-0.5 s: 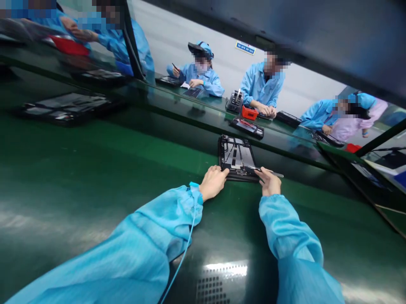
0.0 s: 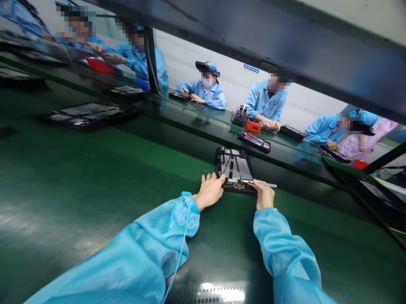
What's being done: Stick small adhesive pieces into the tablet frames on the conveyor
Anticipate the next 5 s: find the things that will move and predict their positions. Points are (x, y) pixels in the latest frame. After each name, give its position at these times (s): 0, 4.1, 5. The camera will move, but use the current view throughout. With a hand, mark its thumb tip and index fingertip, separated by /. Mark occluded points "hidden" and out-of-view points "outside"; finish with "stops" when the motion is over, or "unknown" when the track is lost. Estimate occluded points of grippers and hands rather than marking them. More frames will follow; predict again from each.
black tweezers: (261, 183) hidden outside
open tablet frame on black tray: (235, 169) hidden (390, 293)

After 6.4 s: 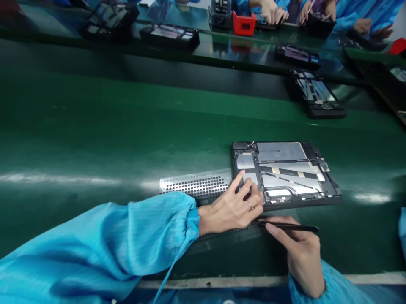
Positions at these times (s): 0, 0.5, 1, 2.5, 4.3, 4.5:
black tweezers: (287, 225) (287, 224) (370, 201) (340, 180) (221, 185) (228, 187)
open tablet frame on black tray: (285, 173) (285, 172) hidden hidden (123, 59) (126, 66)
left hand: (255, 203)/(259, 198) (255, 204)/(259, 198) (240, 183)/(252, 172) (218, 169)/(241, 164) (161, 79)/(143, 69) (177, 104)/(165, 89)
right hand: (268, 226)/(266, 224) (270, 224)/(269, 225) (331, 201)/(338, 195) (304, 180)/(312, 172) (208, 186)/(214, 187) unknown

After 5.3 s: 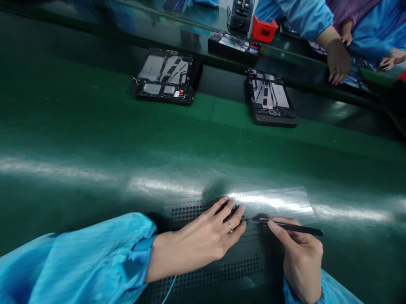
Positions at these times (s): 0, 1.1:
black tweezers: (289, 226) (329, 120)
left hand: (225, 232)/(246, 226) (243, 132)/(243, 121)
right hand: (271, 223)/(271, 224) (325, 112)/(321, 116)

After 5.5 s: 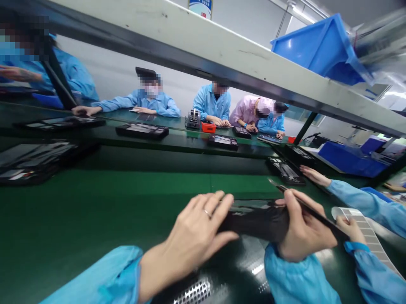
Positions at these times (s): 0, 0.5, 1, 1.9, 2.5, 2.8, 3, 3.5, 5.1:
black tweezers: (308, 208) (305, 208) (304, 208) outside (287, 282) (288, 249) (282, 244) (284, 244) hidden
open tablet frame on black tray: (252, 218) (281, 225) (295, 228) (249, 247) (250, 242) (239, 229) (226, 226) (223, 224) (174, 169)

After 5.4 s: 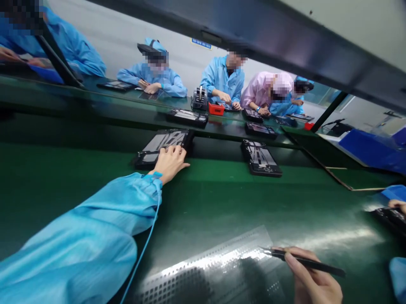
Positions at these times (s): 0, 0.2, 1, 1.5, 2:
black tweezers: hidden (298, 262) (253, 285) (252, 284) (282, 212)
open tablet frame on black tray: (165, 148) (165, 151) (147, 155) stops
left hand: (189, 161)/(185, 154) (193, 176)/(187, 164) outside/(214, 303) outside (188, 260)/(216, 247)

